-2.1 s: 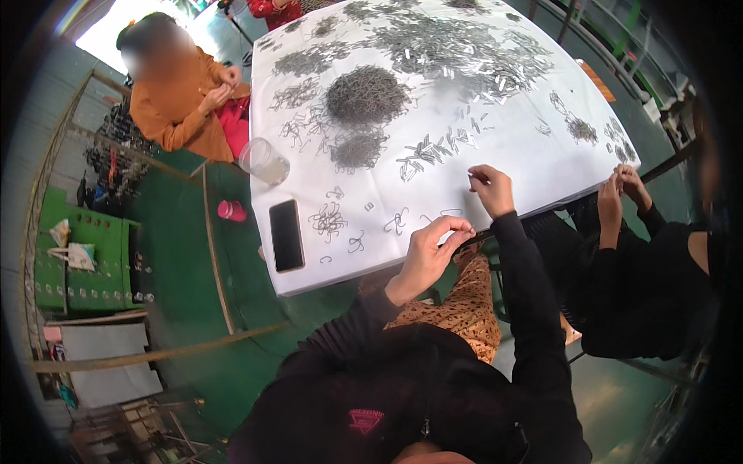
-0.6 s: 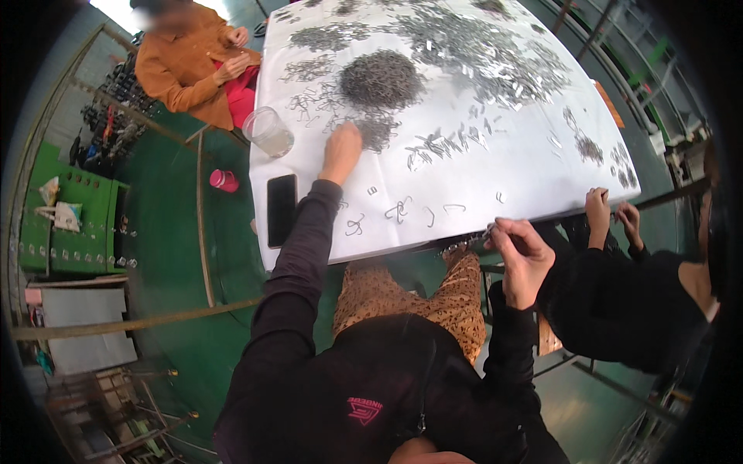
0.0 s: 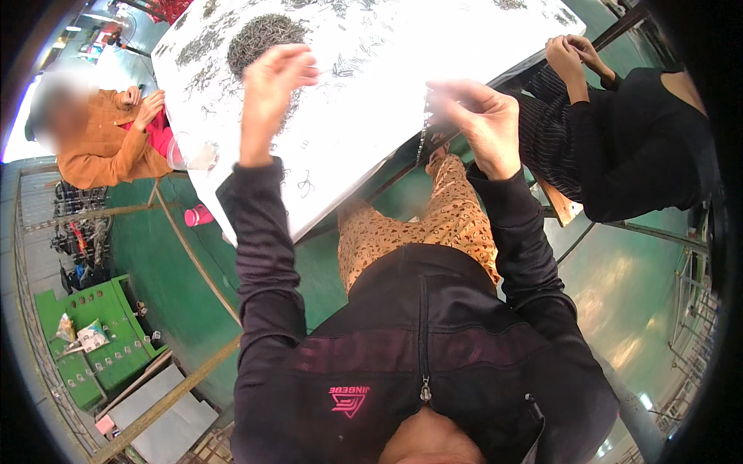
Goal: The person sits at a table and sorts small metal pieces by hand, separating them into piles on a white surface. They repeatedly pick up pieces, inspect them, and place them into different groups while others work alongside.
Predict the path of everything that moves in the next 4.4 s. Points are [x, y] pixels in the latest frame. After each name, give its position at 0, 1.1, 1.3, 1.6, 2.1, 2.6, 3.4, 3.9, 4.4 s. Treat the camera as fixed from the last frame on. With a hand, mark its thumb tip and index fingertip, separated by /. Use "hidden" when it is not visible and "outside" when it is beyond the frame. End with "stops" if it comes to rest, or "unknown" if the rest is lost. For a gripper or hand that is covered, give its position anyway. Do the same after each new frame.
chain of metal hooks and clips: [423, 130] [672, 326] [658, 376] [646, 405] [634, 411] hidden hidden hidden hidden
left hand: [304, 61]/[308, 54] [618, 73]/[627, 73] [539, 122]/[540, 126] [458, 139]/[461, 138] [440, 139]/[445, 134] [436, 136]/[442, 134] [377, 133]/[370, 132] [297, 103]/[295, 102] [272, 94]/[273, 94]

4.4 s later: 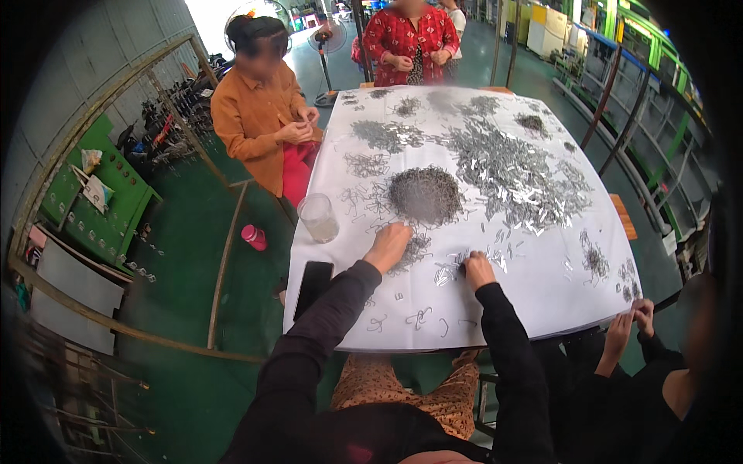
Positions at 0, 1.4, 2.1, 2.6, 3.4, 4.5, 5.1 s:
chain of metal hooks and clips: hidden [447, 317] [464, 316] [474, 318] [496, 349] [509, 355] [498, 368]
left hand: [406, 236]/[405, 236] [443, 313]/[443, 312] [461, 317]/[458, 314] [469, 325]/[468, 319] [398, 220]/[396, 206] [364, 274]/[362, 271] [413, 279]/[414, 277]
right hand: [468, 267]/[466, 264] [474, 279]/[472, 272] [486, 281]/[487, 278] [483, 316]/[490, 304] [516, 346]/[522, 336] [520, 357]/[528, 348] [506, 368]/[513, 360]

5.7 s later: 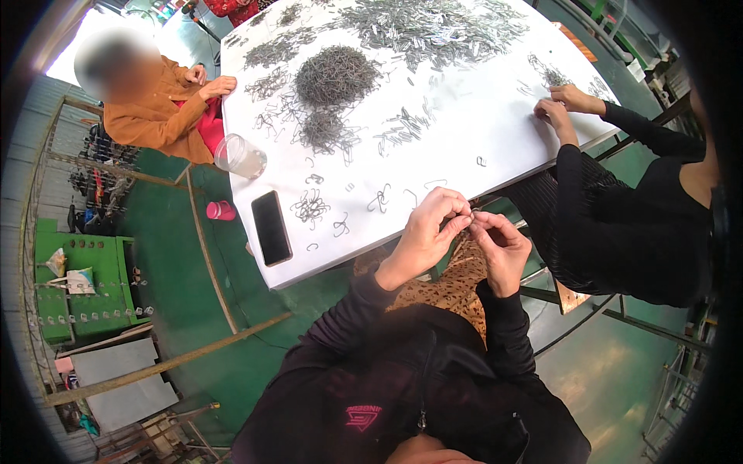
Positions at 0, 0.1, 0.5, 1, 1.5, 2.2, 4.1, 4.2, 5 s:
chain of metal hooks and clips: [470, 217] [466, 216] [445, 218] [434, 220] [461, 202] [467, 211] [455, 228] [453, 230] [455, 215]
left hand: [466, 218]/[465, 212] [462, 216]/[462, 210] [437, 218]/[436, 215] [427, 219]/[426, 215] [452, 208]/[451, 203] [342, 154]/[340, 161] [444, 227]/[448, 224] [443, 229]/[447, 226] [448, 218]/[447, 212]
right hand: [473, 227]/[476, 213] [469, 227]/[472, 211] [436, 150]/[430, 141] [426, 141]/[422, 135] [470, 198]/[470, 184] [474, 208]/[477, 197] [439, 166]/[431, 153] [428, 161]/[420, 148] [462, 203]/[461, 172]

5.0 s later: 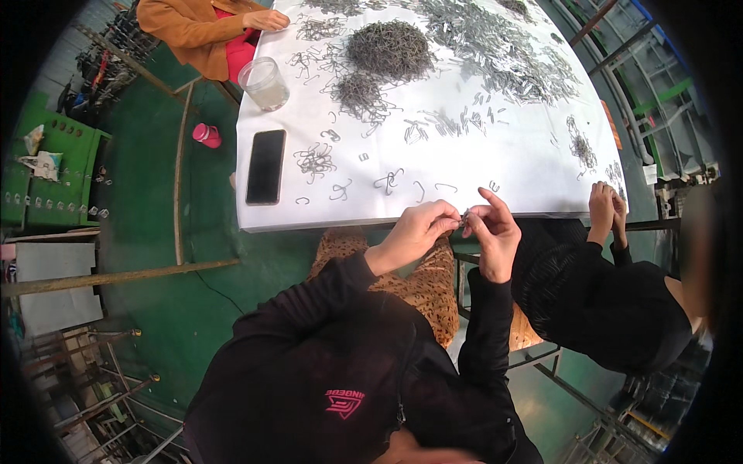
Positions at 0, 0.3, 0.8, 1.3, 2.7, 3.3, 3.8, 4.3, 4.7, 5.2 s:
chain of metal hooks and clips: [461, 223] [463, 224] [471, 232] [492, 251] [492, 258] [482, 243] [471, 229] [446, 227] [448, 230] [454, 228]
left hand: [454, 223]/[454, 218] [453, 226]/[454, 220] [392, 143]/[389, 141] [378, 115]/[376, 114] [393, 127]/[393, 123] [477, 245]/[478, 240] [463, 230]/[464, 228] [438, 227]/[438, 224] [439, 229]/[440, 226] [448, 226]/[448, 222]
right hand: [471, 215]/[480, 187] [476, 217]/[491, 194] [492, 232]/[499, 222] [511, 251]/[523, 239] [501, 256]/[511, 243] [480, 252]/[487, 241] [483, 193]/[481, 179] [423, 154]/[421, 153] [427, 151]/[427, 149] [464, 189]/[462, 177]

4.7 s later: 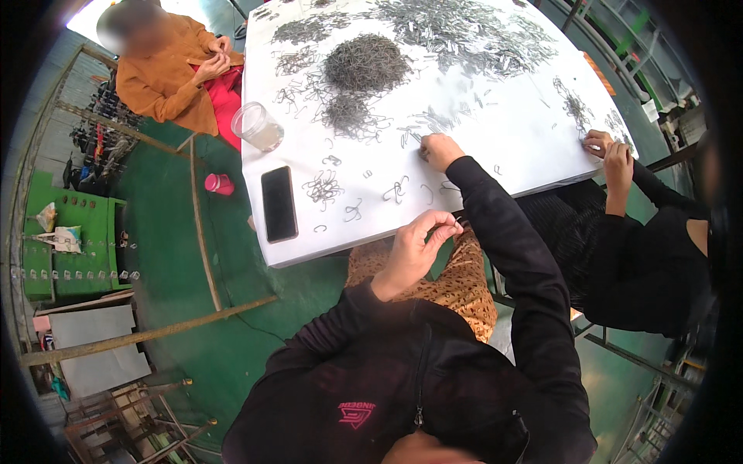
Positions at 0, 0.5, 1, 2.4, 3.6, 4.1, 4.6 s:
chain of metal hooks and clips: [460, 225] [465, 222] [476, 208] [480, 239] [481, 229] [461, 229] [482, 217]
left hand: [451, 227]/[451, 223] [459, 222]/[458, 217] [468, 217]/[466, 205] [470, 231]/[472, 226] [472, 231]/[471, 225] [452, 231]/[452, 226] [475, 223]/[472, 217]
right hand: [427, 152]/[426, 151] [467, 182]/[463, 170] [488, 203]/[493, 187] [488, 240]/[491, 229] [492, 224]/[498, 210] [431, 156]/[426, 150] [490, 212]/[490, 201]

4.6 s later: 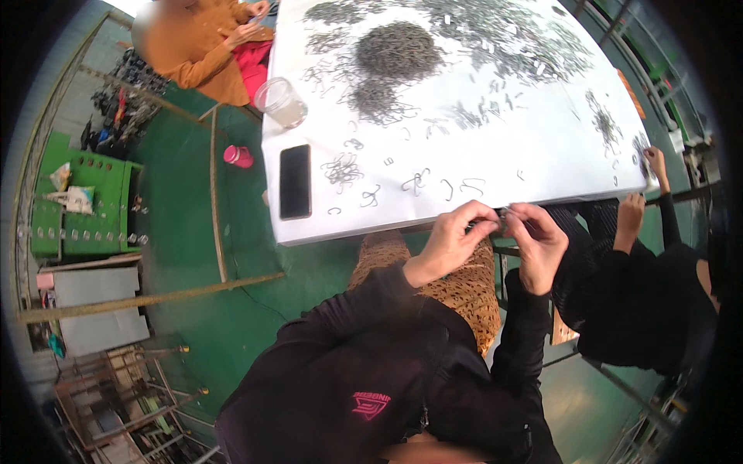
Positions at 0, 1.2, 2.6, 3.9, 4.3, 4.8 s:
chain of metal hooks and clips: [500, 220] [516, 231] [521, 236] [512, 241] [500, 244] [499, 240]
left hand: [493, 226]/[490, 219] [348, 147]/[350, 145] [348, 102]/[347, 99] [505, 240]/[507, 234] [492, 243]/[493, 236] [489, 239]/[491, 234]
right hand: [509, 217]/[511, 205] [532, 227]/[533, 212] [537, 234]/[543, 220] [532, 177]/[529, 165] [479, 122]/[478, 124] [505, 142]/[505, 137]

